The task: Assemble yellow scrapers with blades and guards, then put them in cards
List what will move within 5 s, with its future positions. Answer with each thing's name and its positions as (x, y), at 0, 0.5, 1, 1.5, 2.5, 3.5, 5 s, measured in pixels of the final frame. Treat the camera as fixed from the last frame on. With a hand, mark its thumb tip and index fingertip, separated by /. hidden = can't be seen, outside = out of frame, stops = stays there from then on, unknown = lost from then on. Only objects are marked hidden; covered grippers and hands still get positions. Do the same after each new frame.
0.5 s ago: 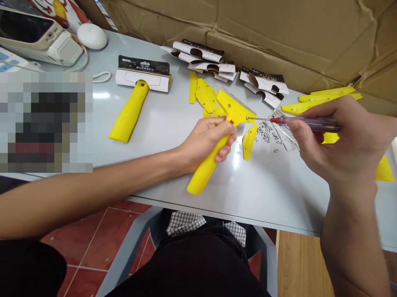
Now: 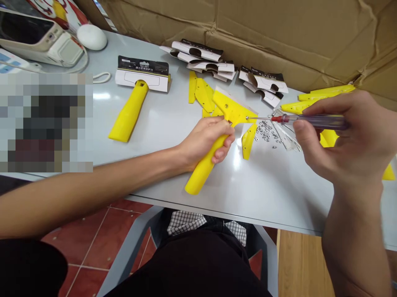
screwdriver with clear purple handle: (298, 120) (300, 126) (295, 128) (294, 128) (300, 123) (296, 123) (294, 129)
right hand: (293, 124)/(307, 120) (293, 123)/(300, 124) (290, 123)/(309, 124) (285, 128)/(307, 124) (287, 125)/(297, 122) (293, 127)/(303, 126) (292, 129)/(284, 132)

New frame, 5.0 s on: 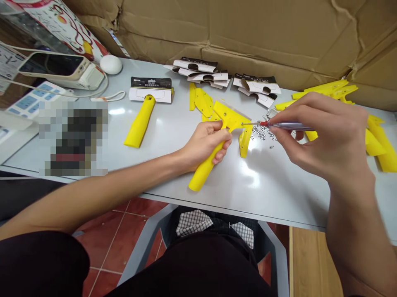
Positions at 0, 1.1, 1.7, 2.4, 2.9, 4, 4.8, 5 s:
yellow scraper with blade: (218, 144) (211, 132) (214, 137) (216, 136) (218, 139) (219, 147) stops
screwdriver with clear purple handle: (281, 125) (260, 155) (263, 154) (263, 158) stops
left hand: (234, 138)/(226, 138) (228, 116)/(226, 113) (229, 126)/(232, 122) (222, 116)/(231, 119) (237, 125)/(231, 124) (242, 140)/(238, 138) (234, 142)/(234, 138) (234, 141)/(233, 139)
right hand: (279, 126)/(271, 128) (264, 153)/(264, 153) (263, 156)/(265, 152) (286, 140)/(279, 139) (281, 140)/(274, 143) (256, 128)/(254, 131) (248, 128)/(247, 129) (249, 128)/(246, 130)

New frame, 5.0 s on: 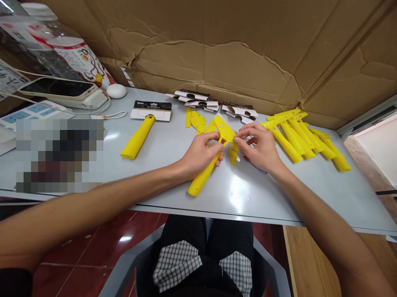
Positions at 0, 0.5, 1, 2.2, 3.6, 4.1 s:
yellow scraper with blade: (212, 154) (212, 154) (212, 154) (215, 149) (221, 150) (223, 159)
left hand: (225, 148)/(225, 146) (225, 149)/(225, 146) (224, 146)/(225, 145) (227, 142)/(220, 119) (229, 141)/(230, 126) (235, 148)/(236, 136)
right hand: (236, 138)/(234, 140) (241, 138)/(237, 140) (246, 140)/(235, 142) (241, 140)/(243, 132) (263, 153)/(260, 159) (240, 138)/(240, 139)

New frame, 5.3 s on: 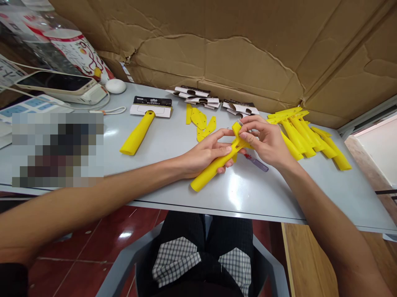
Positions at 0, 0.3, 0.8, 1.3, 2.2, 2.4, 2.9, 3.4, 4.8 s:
yellow scraper with blade: (223, 158) (223, 158) (222, 158) (222, 158) (217, 151) stops
screwdriver with clear purple handle: (251, 159) (251, 159) (251, 159) (251, 159) (257, 150) (260, 145) (250, 139) (251, 139) (254, 119)
left hand: (237, 148)/(237, 137) (236, 147)/(235, 137) (236, 148)/(235, 138) (236, 148)/(236, 139) (225, 141)/(222, 130) (224, 141)/(223, 131) (226, 143)/(227, 133) stops
right hand: (238, 134)/(239, 136) (240, 132)/(240, 133) (238, 133)/(242, 133) (236, 133)/(242, 134) (265, 157)/(260, 154) (266, 151)/(262, 146) (257, 146)/(250, 142) (258, 145)/(250, 141) (250, 121)/(256, 99)

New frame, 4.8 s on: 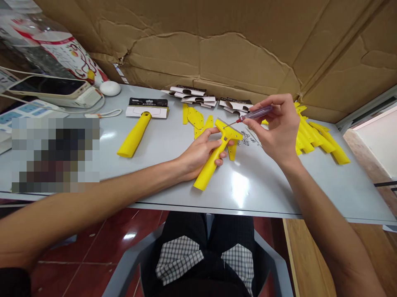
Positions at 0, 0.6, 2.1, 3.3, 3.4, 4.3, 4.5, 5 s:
right hand: (246, 119)/(251, 97) (255, 122)/(262, 94) (262, 122)/(262, 104) (263, 122)/(267, 108) (261, 123)/(265, 110) (262, 122)/(265, 106) stops

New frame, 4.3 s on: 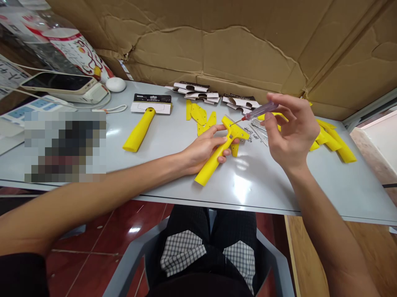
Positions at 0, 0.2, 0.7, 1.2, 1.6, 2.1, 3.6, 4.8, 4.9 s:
screwdriver with clear purple handle: (254, 114) (253, 114) (254, 115) (253, 116) (255, 120) (254, 117) (256, 125) stops
right hand: (266, 116)/(269, 99) (266, 116)/(266, 102) (265, 115)/(268, 100) (263, 116)/(269, 106) (260, 117)/(272, 106) (268, 111)/(269, 105) (255, 130)/(257, 125) (253, 125)/(257, 130) (252, 128)/(256, 131)

